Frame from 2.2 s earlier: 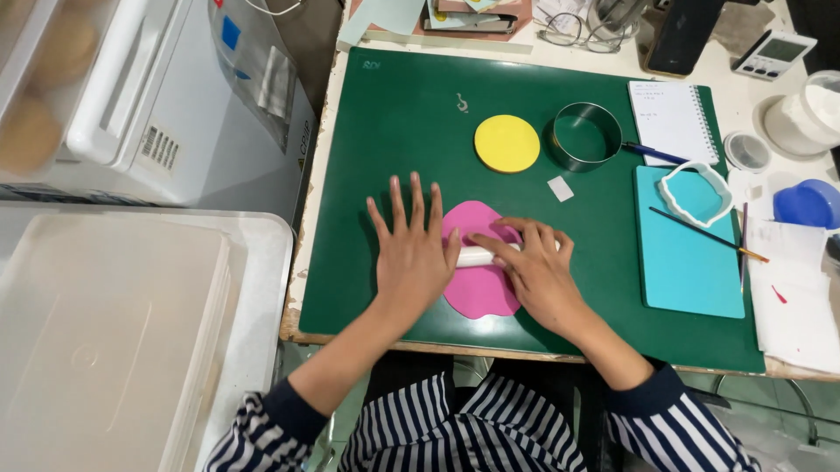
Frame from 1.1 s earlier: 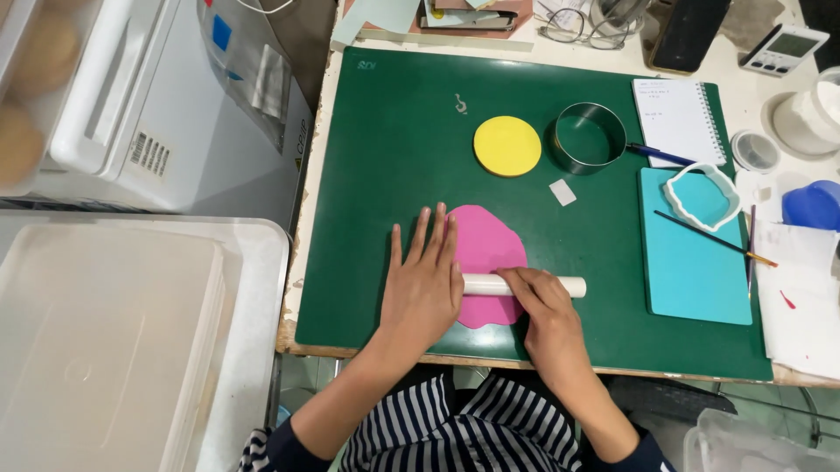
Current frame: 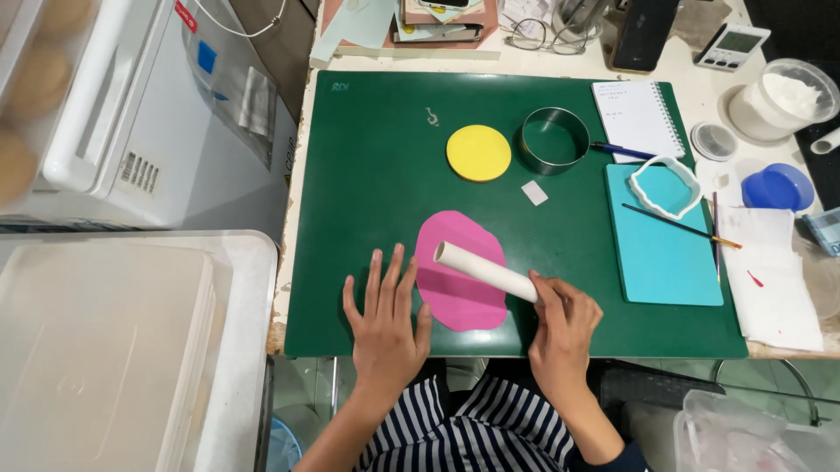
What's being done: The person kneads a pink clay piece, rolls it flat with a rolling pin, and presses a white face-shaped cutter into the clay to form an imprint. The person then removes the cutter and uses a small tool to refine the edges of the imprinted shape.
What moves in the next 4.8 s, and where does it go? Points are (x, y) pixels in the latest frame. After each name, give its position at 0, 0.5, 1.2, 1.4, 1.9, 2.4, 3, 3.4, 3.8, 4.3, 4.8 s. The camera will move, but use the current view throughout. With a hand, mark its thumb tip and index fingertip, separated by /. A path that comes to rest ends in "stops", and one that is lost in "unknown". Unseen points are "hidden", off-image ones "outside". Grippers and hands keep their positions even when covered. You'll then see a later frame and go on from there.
white rolling pin: (505, 279) (472, 259) (483, 320) (490, 327) (579, 265) (519, 305) (493, 236) (489, 232) (495, 283) (495, 225) (475, 273)
left hand: (424, 301)/(411, 257) (439, 225)/(421, 180) (438, 327)/(431, 282) (436, 333)/(424, 287) (478, 369)/(472, 314) (452, 315)/(462, 283) (451, 163)/(442, 115) (457, 163)/(459, 110) (478, 252)/(453, 201) (473, 144)/(475, 89) (452, 243)/(433, 193)
right hand: (547, 303)/(533, 275) (506, 272)/(477, 247) (525, 337)/(496, 305) (545, 351)/(500, 310) (578, 292)/(580, 267) (540, 322)/(524, 290) (504, 239)/(479, 221) (517, 249)/(494, 226) (524, 299)/(490, 264) (521, 225)/(506, 202) (481, 281)/(464, 259)

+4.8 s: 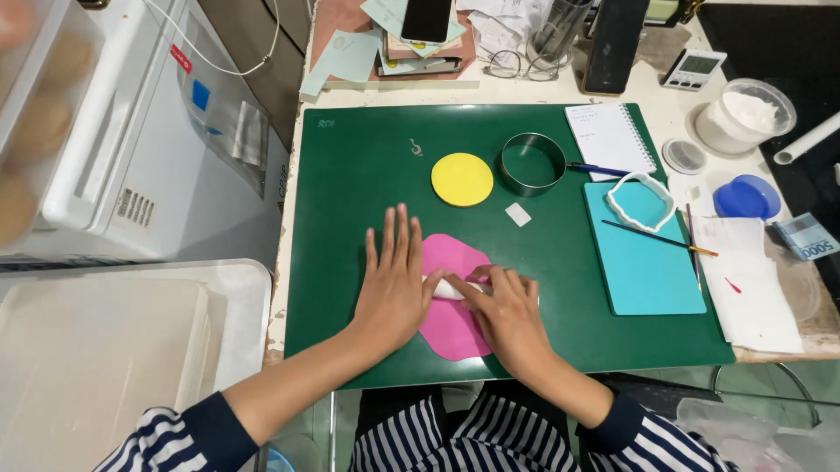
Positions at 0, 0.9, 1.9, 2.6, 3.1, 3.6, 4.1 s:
pink clay sheet: (455, 296) (455, 296) (455, 296) (453, 288) (468, 300) (483, 281) (449, 298)
white rolling pin: (459, 290) (459, 243) (461, 312) (590, 278) stops
left hand: (439, 262)/(418, 214) (438, 163)/(429, 113) (418, 352)/(397, 303) (464, 338)/(457, 335) (363, 256)/(453, 233) (377, 246)/(471, 208) (378, 293)/(365, 255)
right hand: (469, 297)/(452, 276) (477, 255)/(459, 228) (526, 347)/(496, 308) (465, 337)/(457, 324) (529, 343)/(503, 335) (561, 272)/(505, 247) (496, 295)/(501, 260)

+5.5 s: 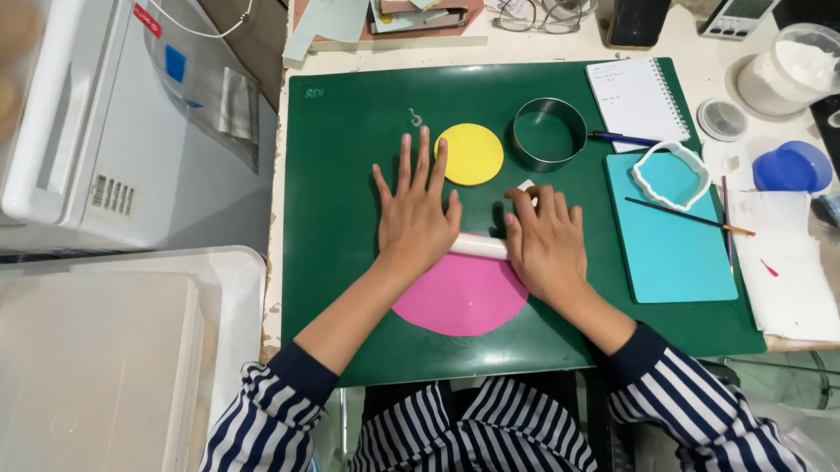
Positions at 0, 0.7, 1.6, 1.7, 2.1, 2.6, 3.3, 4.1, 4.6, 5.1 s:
white rolling pin: (480, 246) (492, 286) (470, 320) (465, 299) (467, 241) (458, 305) (550, 291) (628, 295) stops
white face-shaped outline cutter: (671, 176) (671, 176) (671, 176) (671, 176) (671, 176) (671, 176) (671, 176) (668, 175) (636, 182) (447, 292)
left hand: (453, 195)/(444, 141) (461, 239)/(447, 183) (448, 320)/(418, 270) (438, 282)/(413, 234) (416, 173)/(408, 114) (435, 255)/(418, 204) (491, 420)/(488, 424) outside/(532, 462) (539, 460)/(568, 469) (588, 448)/(638, 445)
right hand: (507, 218)/(509, 197) (528, 293)/(500, 269) (531, 327)/(476, 301) (508, 301)/(466, 282) (486, 240)/(453, 219) (483, 324)/(446, 286) (562, 334)/(565, 292) (664, 201)/(700, 144) (621, 221)/(663, 151) (460, 338)/(444, 262)

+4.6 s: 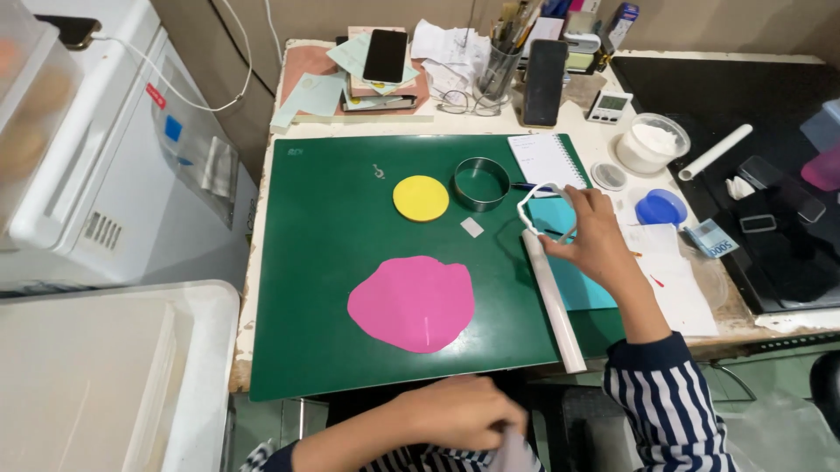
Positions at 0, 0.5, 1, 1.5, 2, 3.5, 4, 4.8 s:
white rolling pin: (553, 299) (553, 299) (553, 299) (553, 299) (555, 294) (360, 253) (356, 241) (360, 248)
white face-shaped outline cutter: (549, 212) (406, 301) (445, 270) (475, 256) (496, 253) (496, 253) (499, 250) (407, 297)
left hand: (490, 444)/(516, 452) (514, 388)/(547, 374) (390, 318)/(378, 276) (382, 306)/(374, 271) (360, 325)/(340, 281) (303, 195)/(313, 177) (349, 245)/(366, 228) (397, 336)/(396, 270)
right hand: (541, 242)/(563, 189) (418, 339)/(403, 274) (441, 304)/(455, 239) (460, 283)/(491, 230) (552, 299)/(566, 286) (406, 195)/(399, 186) (476, 270)/(518, 229) (422, 338)/(408, 264)

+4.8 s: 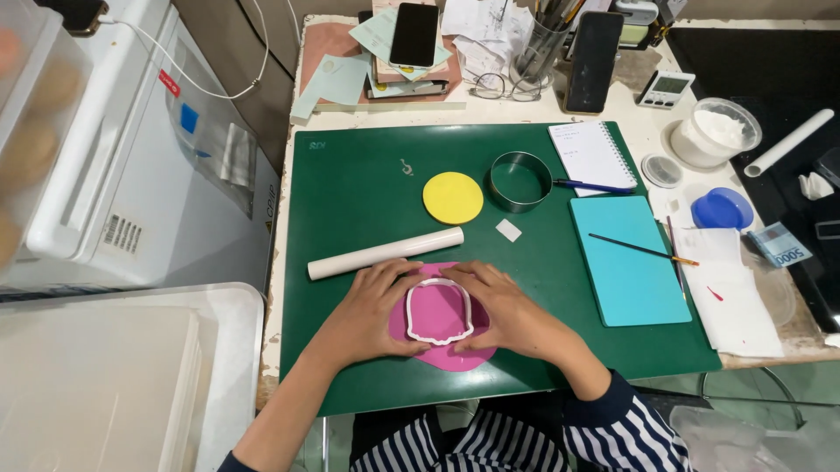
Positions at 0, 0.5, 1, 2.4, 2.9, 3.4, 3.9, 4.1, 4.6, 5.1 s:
white face stamp insert: (673, 206) (673, 206) (673, 206) (668, 233) (632, 286) (436, 308) stops
right hand: (454, 357)/(439, 275) (454, 355)/(450, 288) (451, 349)/(447, 288) (677, 240)/(670, 224) (639, 294)/(629, 282) (442, 320)/(436, 305) (441, 321)/(433, 309) (438, 326)/(427, 316) (447, 317)/(428, 305) (463, 320)/(448, 320)

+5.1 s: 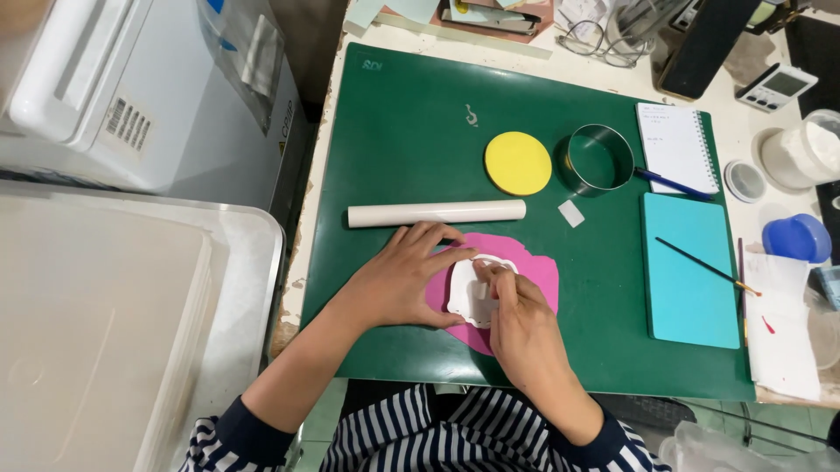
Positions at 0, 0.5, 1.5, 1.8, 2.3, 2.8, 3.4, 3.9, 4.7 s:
right hand: (510, 305)/(496, 303) (518, 295)/(504, 276) (529, 318)/(517, 314) (520, 321)/(515, 318) (522, 335)/(504, 328) (506, 326)/(493, 323) (494, 305)/(485, 285) (491, 293)/(485, 305) (494, 314)/(462, 297)

